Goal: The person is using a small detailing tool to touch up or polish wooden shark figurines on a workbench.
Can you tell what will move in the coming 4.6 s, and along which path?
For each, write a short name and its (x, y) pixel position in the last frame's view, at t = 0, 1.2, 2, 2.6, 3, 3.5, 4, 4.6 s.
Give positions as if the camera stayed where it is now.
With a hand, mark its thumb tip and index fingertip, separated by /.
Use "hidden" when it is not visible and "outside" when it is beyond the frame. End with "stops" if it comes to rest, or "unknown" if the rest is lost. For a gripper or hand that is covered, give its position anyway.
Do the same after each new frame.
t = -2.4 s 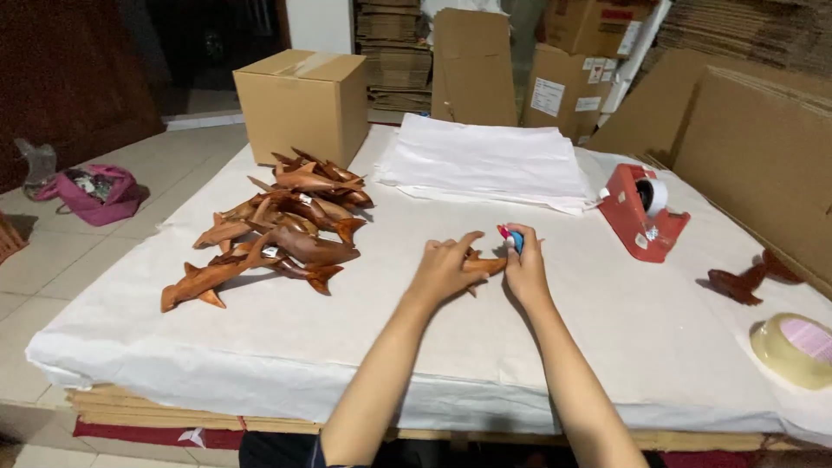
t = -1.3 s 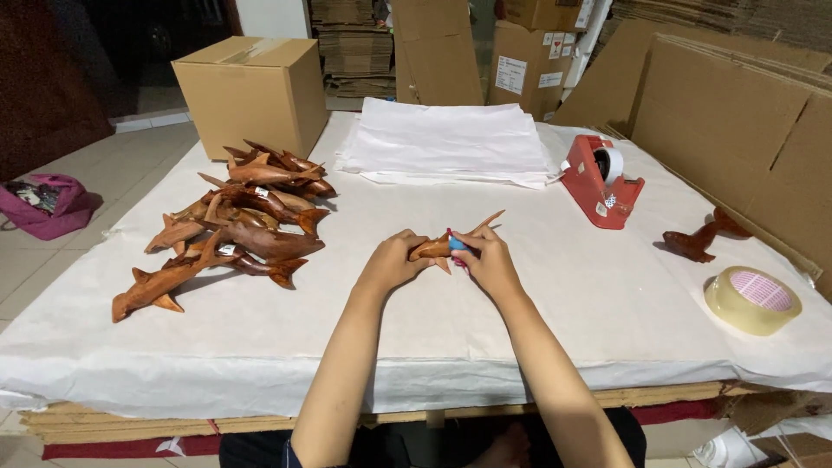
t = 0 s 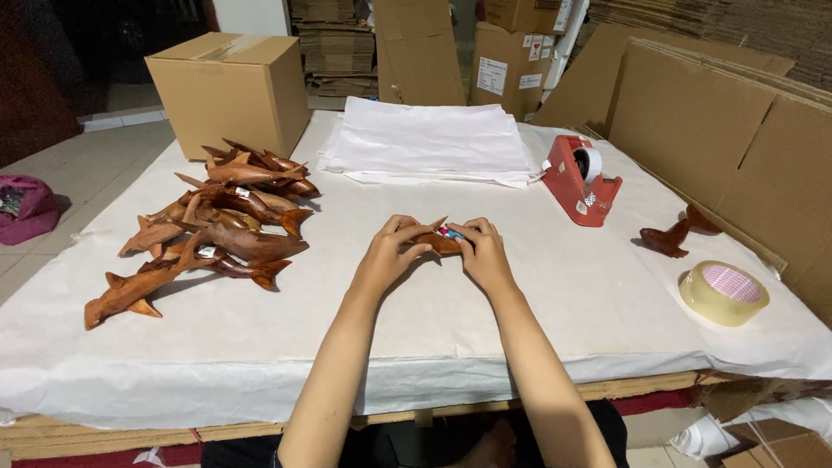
pink and blue polishing cloth: (452, 233) (468, 234) (476, 227) (473, 220) (467, 221) (482, 225) (485, 231) (458, 228)
right hand: (458, 240)/(448, 226) (467, 243)/(467, 232) (480, 235)/(480, 226) (477, 229)/(475, 217) (463, 226)/(463, 211) (486, 227)/(482, 220) (469, 231)/(479, 230) (468, 230)/(467, 220)

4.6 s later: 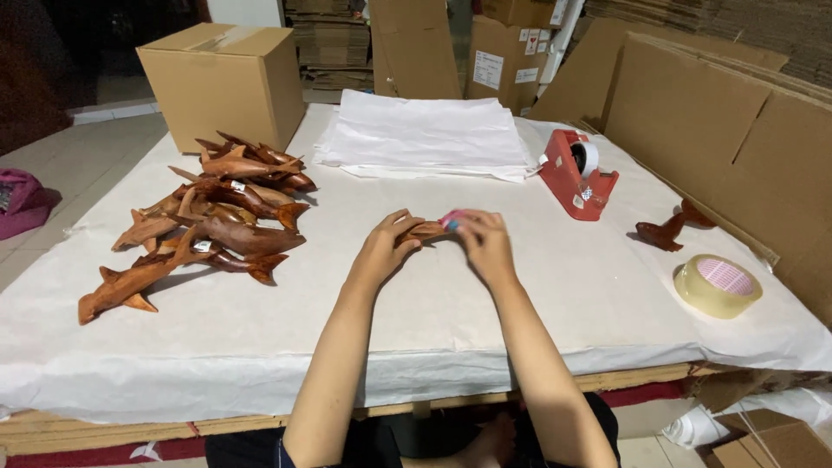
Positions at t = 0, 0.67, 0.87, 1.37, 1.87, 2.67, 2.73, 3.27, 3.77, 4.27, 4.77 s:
wooden hammerhead shark figurine: (429, 230) (424, 228) (430, 230) (435, 230) (433, 226) (430, 234) (428, 233) (433, 229) (422, 228) (427, 210) (423, 216)
pink and blue polishing cloth: (452, 221) (480, 214) (465, 211) (469, 216) (473, 216) (450, 240) (446, 242) (458, 226) (439, 226) (450, 223) (452, 233)
left hand: (418, 242)/(421, 218) (410, 249)/(421, 223) (420, 245)/(429, 228) (429, 246)/(426, 221) (424, 242)/(421, 208) (426, 247)/(427, 222) (426, 247)/(428, 222) (428, 246)/(427, 217) (421, 244)/(422, 219) (428, 234)/(408, 192) (429, 233)/(422, 209)
right hand: (463, 223)/(461, 213) (479, 217)/(480, 204) (467, 217)/(464, 202) (471, 220)/(470, 213) (478, 217)/(478, 209) (445, 232)/(443, 220) (442, 238)/(437, 226) (454, 223)/(455, 213) (446, 225)/(438, 222) (448, 220)/(444, 217) (446, 218)/(450, 213)

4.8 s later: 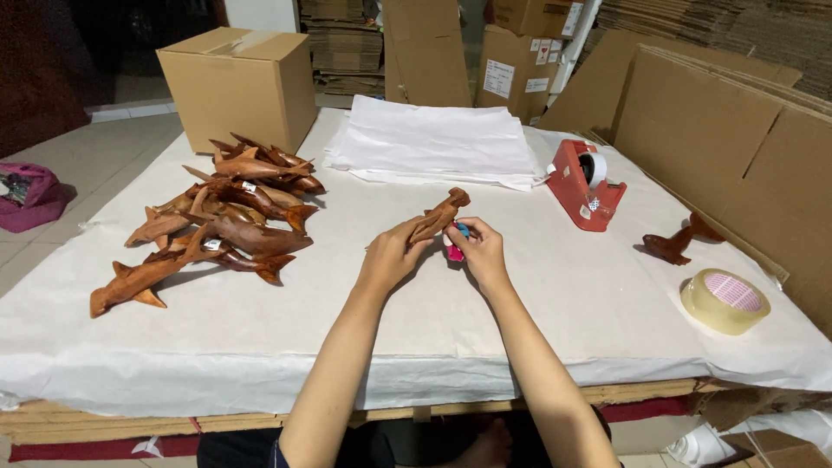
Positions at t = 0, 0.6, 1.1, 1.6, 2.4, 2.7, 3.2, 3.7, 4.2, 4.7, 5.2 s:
wooden hammerhead shark figurine: (429, 225) (434, 233) (434, 226) (433, 235) (425, 233) (428, 229) (426, 232) (422, 237) (410, 216) (403, 213) (441, 227)
pink and blue polishing cloth: (458, 242) (458, 214) (442, 229) (464, 229) (464, 233) (464, 243) (462, 242) (439, 233) (425, 244) (475, 223) (473, 229)
left hand: (434, 241)/(428, 217) (439, 241)/(428, 228) (442, 244)/(432, 223) (433, 246)/(427, 230) (429, 248)/(421, 223) (431, 246)/(423, 220) (424, 245)/(421, 225) (424, 246)/(422, 225) (410, 228)/(404, 205) (408, 224)/(392, 206) (445, 241)/(433, 221)
right hand: (452, 227)/(456, 222) (461, 228)/(457, 210) (442, 235)/(437, 226) (469, 226)/(464, 216) (468, 224)/(462, 216) (466, 232)/(462, 227) (466, 229)/(463, 222) (443, 243)/(435, 233) (435, 247)/(427, 243) (484, 222)/(484, 211) (470, 222)/(476, 216)

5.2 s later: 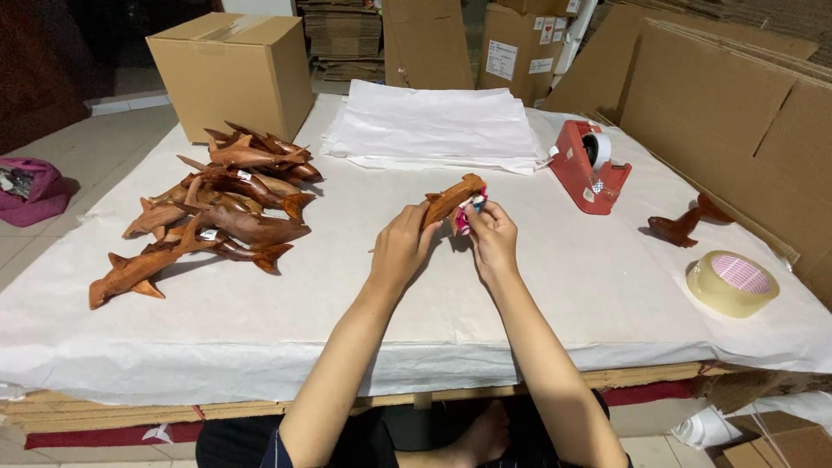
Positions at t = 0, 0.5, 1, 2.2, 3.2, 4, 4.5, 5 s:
wooden hammerhead shark figurine: (437, 211) (444, 211) (428, 214) (426, 215) (426, 209) (417, 211) (421, 208) (423, 216)
pink and blue polishing cloth: (471, 212) (465, 233) (450, 203) (464, 227) (472, 223) (446, 202) (476, 215) (463, 221)
left hand: (441, 225)/(429, 205) (444, 226)/(438, 208) (413, 219)/(421, 205) (417, 224)/(422, 203) (413, 216)/(420, 202) (401, 217)/(412, 203) (408, 215)/(414, 200) (417, 223)/(423, 208)
right hand: (467, 205)/(473, 199) (461, 221)/(464, 213) (453, 217)/(444, 202) (456, 216)/(452, 209) (459, 208)/(458, 225) (449, 219)/(439, 203) (475, 205)/(469, 203) (459, 210)/(451, 218)

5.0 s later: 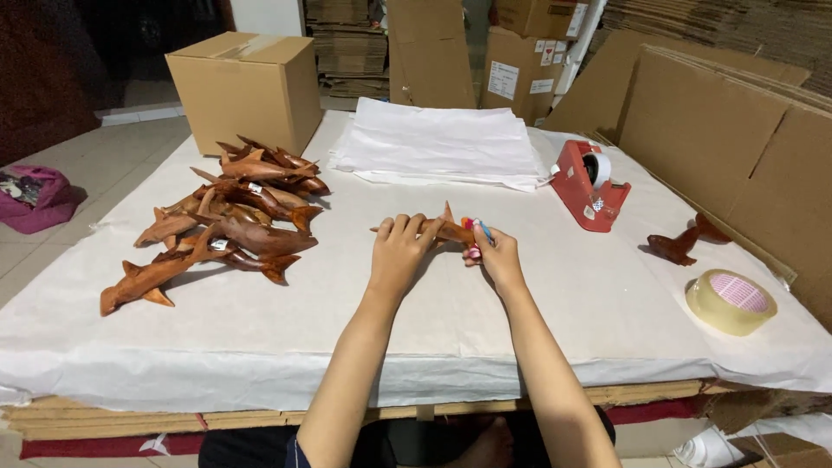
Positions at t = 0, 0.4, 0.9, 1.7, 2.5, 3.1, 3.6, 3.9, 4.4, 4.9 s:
wooden hammerhead shark figurine: (439, 230) (446, 228) (427, 211) (446, 229) (439, 242) (471, 220) (461, 221) (443, 211) (445, 224) (447, 227)
pink and blue polishing cloth: (477, 235) (485, 218) (487, 220) (480, 232) (458, 235) (493, 229) (475, 250) (486, 228) (455, 229) (465, 250)
left hand: (434, 237)/(439, 223) (438, 236)/(441, 219) (418, 225)/(416, 204) (435, 237)/(435, 221) (435, 248)/(435, 232) (469, 260)/(470, 227) (461, 249)/(451, 212) (440, 232)/(434, 215) (434, 227)/(440, 218) (437, 230)/(441, 217)
right hand: (474, 225)/(465, 232) (491, 225)/(486, 205) (487, 230)/(489, 212) (469, 236)/(484, 242) (453, 245)/(450, 229) (484, 220)/(487, 217) (469, 228)/(471, 226) (487, 222)/(490, 212) (452, 230)/(453, 223) (461, 234)/(461, 229)

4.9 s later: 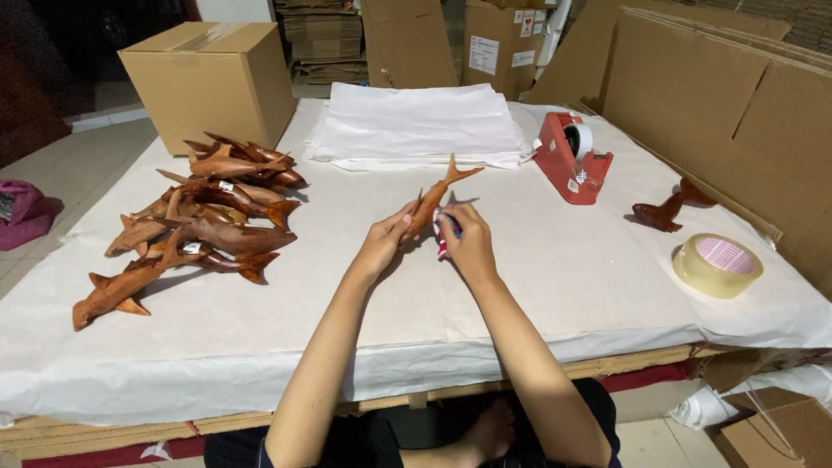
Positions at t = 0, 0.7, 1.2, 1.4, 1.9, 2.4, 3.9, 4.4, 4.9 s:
pink and blue polishing cloth: (445, 233) (446, 238) (461, 201) (438, 215) (492, 196) (452, 232) (488, 203) (464, 207) (474, 208)
left hand: (414, 214)/(418, 201) (401, 215)/(413, 204) (407, 217)/(421, 220) (402, 208)/(417, 218) (384, 204)/(399, 220) (420, 222)/(413, 210) (419, 212)/(408, 199) (419, 219)/(409, 205) (414, 217)/(407, 204)
right hand: (439, 217)/(440, 212) (445, 212)/(443, 213) (464, 209)/(457, 189) (437, 222)/(426, 207) (491, 202)/(489, 185) (451, 219)/(447, 213) (485, 206)/(489, 191) (462, 213)/(461, 196) (474, 209)/(470, 195)

